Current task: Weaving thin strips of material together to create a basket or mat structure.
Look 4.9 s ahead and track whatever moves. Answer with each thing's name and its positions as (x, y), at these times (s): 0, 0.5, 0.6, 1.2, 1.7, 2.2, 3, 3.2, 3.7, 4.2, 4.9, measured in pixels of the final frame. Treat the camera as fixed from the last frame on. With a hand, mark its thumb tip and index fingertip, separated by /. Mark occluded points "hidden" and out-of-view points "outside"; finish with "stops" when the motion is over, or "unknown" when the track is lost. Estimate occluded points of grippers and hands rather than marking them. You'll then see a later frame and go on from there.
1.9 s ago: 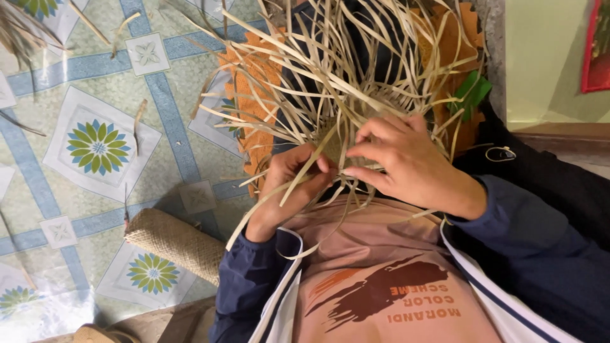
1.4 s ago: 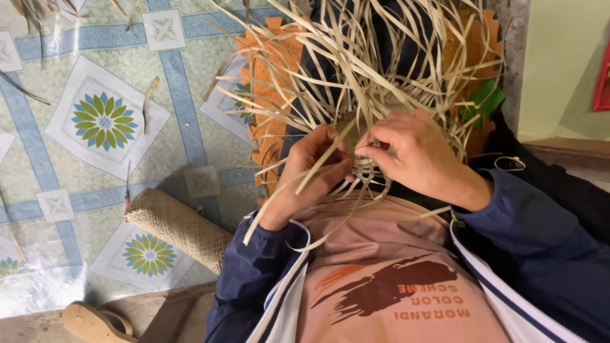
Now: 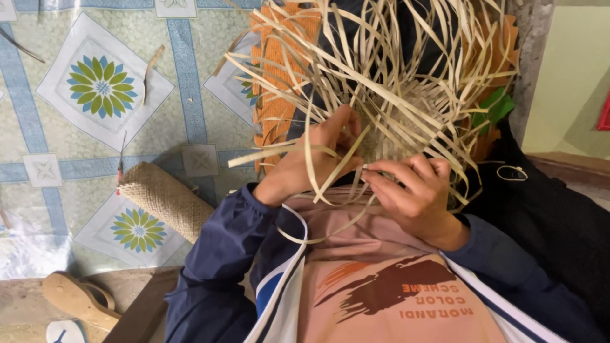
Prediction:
partly woven straw basket with loose strips: (400, 122) (395, 121) (390, 125) (386, 123) (389, 122) (395, 122) (398, 121) (393, 124) (399, 125) (391, 124) (391, 127)
left hand: (361, 162)/(358, 133) (371, 173)/(369, 149) (371, 174)/(367, 156) (367, 171)/(367, 157) (367, 163)/(365, 150) (368, 166)/(364, 144) (365, 168)/(369, 143) (379, 159)/(379, 144) (373, 166)/(362, 144) (379, 164)/(363, 143) (380, 170)/(369, 147)
right hand: (371, 175)/(366, 174) (381, 150)/(380, 154) (424, 106)/(425, 109) (380, 151)/(387, 141) (383, 144)/(387, 139) (368, 171)/(370, 178) (376, 154)/(380, 156) (380, 138)/(378, 112) (420, 89)/(443, 99) (383, 146)/(388, 136) (394, 155)/(395, 149)

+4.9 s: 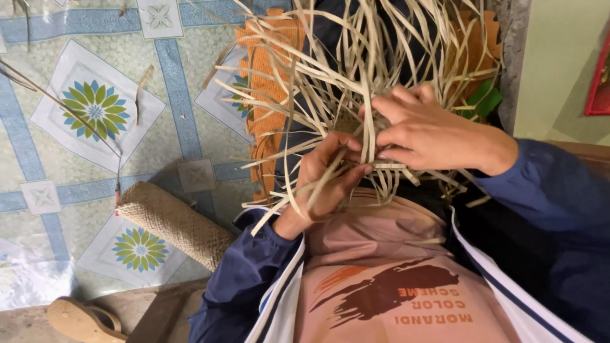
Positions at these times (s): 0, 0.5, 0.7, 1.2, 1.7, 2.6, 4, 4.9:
partly woven straw basket with loose strips: (379, 128) (383, 123) (384, 122) (383, 130) (391, 126) (393, 128) (388, 122) (386, 123)
left hand: (371, 171)/(359, 149) (357, 160)/(356, 142) (364, 164)/(356, 139) (361, 164)/(368, 135) (366, 163)/(370, 129) (368, 169)/(354, 107) (370, 161)/(362, 99) (375, 167)/(374, 115)
right hand: (385, 155)/(386, 148) (377, 162)/(369, 154) (371, 167)/(370, 159) (490, 216)/(522, 234) (375, 161)/(373, 164) (383, 91)/outside (370, 179)/(369, 181) (385, 156)/(379, 157)

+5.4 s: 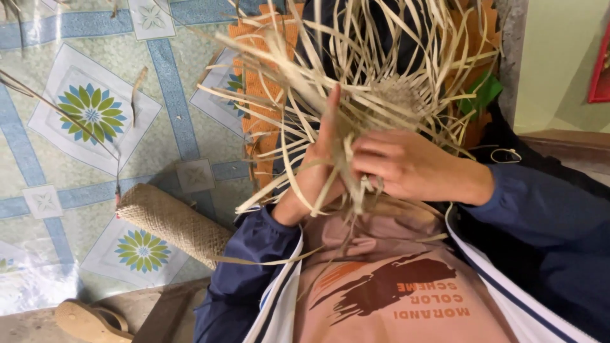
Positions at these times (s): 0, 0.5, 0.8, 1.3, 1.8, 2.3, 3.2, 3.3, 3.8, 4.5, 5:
left hand: (346, 136)/(340, 88) (371, 173)/(362, 115) (370, 162)/(360, 106) (376, 163)/(358, 107) (378, 163)/(367, 111) (380, 169)/(375, 114) (371, 161)/(369, 106) (373, 160)/(371, 108) (374, 163)/(375, 122) (370, 156)/(359, 97) (355, 149)/(333, 76)
right hand: (366, 167)/(354, 166) (428, 61)/(450, 29) (381, 170)/(380, 161) (374, 160)/(383, 156) (384, 163)/(371, 167) (387, 153)/(387, 153) (383, 157)/(386, 146) (382, 159)/(391, 155) (392, 198)/(383, 194) (376, 159)/(362, 135) (354, 162)/(350, 152)

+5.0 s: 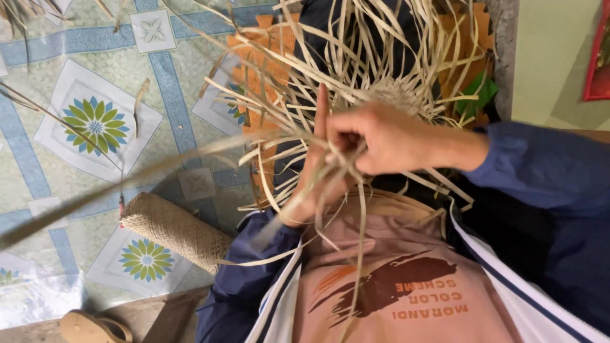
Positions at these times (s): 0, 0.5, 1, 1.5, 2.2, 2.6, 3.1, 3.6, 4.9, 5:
partly woven straw basket with loose strips: (381, 122) (377, 123) (376, 123) (372, 127) (364, 132) (366, 127) (371, 128) stops
left hand: (347, 154)/(324, 84) (373, 166)/(326, 87) (370, 163)/(340, 84) (349, 156)/(302, 114) (339, 165)/(315, 139) (194, 177)/(191, 169) (355, 177)/(342, 155) (359, 171)/(345, 167) (345, 166)/(344, 165) (345, 166)/(343, 166)
right hand: (348, 166)/(344, 157) (358, 130)/(366, 118) (394, 166)/(389, 152) (400, 169)/(387, 166) (362, 153)/(347, 158) (364, 155)/(352, 157) (367, 159)/(363, 161) (344, 173)/(340, 169) (384, 155)/(382, 154) (384, 170)/(374, 168)

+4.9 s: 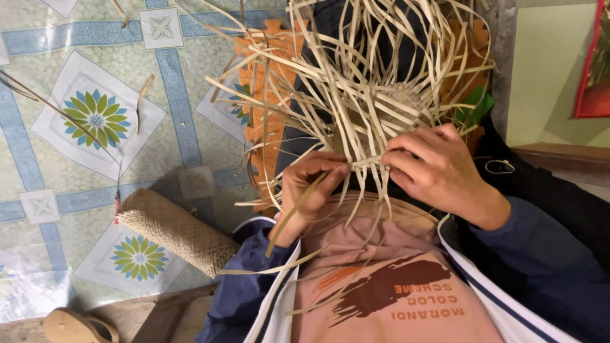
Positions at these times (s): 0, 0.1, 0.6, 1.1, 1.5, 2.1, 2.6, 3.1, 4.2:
partly woven straw basket with loose strips: (379, 128) (378, 128) (375, 129) (381, 125) (387, 123) (386, 123) (388, 125) (390, 126) (395, 124)
left hand: (349, 169)/(348, 168) (350, 168)/(348, 168) (356, 170)/(355, 171) (352, 164)/(348, 170) (358, 165)/(351, 162) (361, 172)/(349, 163) (371, 178)/(365, 171) (367, 175)/(358, 161) (365, 170)/(359, 139)
right hand: (388, 159)/(386, 158) (388, 174)/(379, 171) (351, 156)/(357, 150) (361, 173)/(363, 176) (360, 177)/(362, 175) (370, 166)/(373, 166) (362, 136)/(362, 138) (373, 170)/(378, 154) (370, 181)/(369, 181)

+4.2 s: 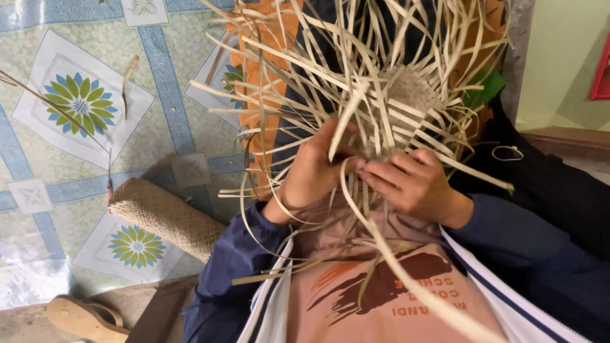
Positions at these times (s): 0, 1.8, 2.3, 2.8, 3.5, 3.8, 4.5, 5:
partly woven straw basket with loose strips: (396, 112) (395, 114) (398, 116) (392, 114) (390, 116) (390, 117) (391, 110) (400, 100)
left hand: (364, 162)/(357, 129) (364, 159)/(372, 154) (370, 171)/(372, 163) (360, 160)/(359, 135) (368, 159)/(355, 142) (370, 163)/(357, 138) (362, 160)/(354, 134) (365, 148)/(362, 119)
right hand: (369, 174)/(369, 173) (378, 211)/(366, 197) (371, 233)/(356, 214) outside (375, 158)/(374, 156) (374, 150)/(374, 150) (368, 153)/(376, 146) (384, 141)/(385, 124)

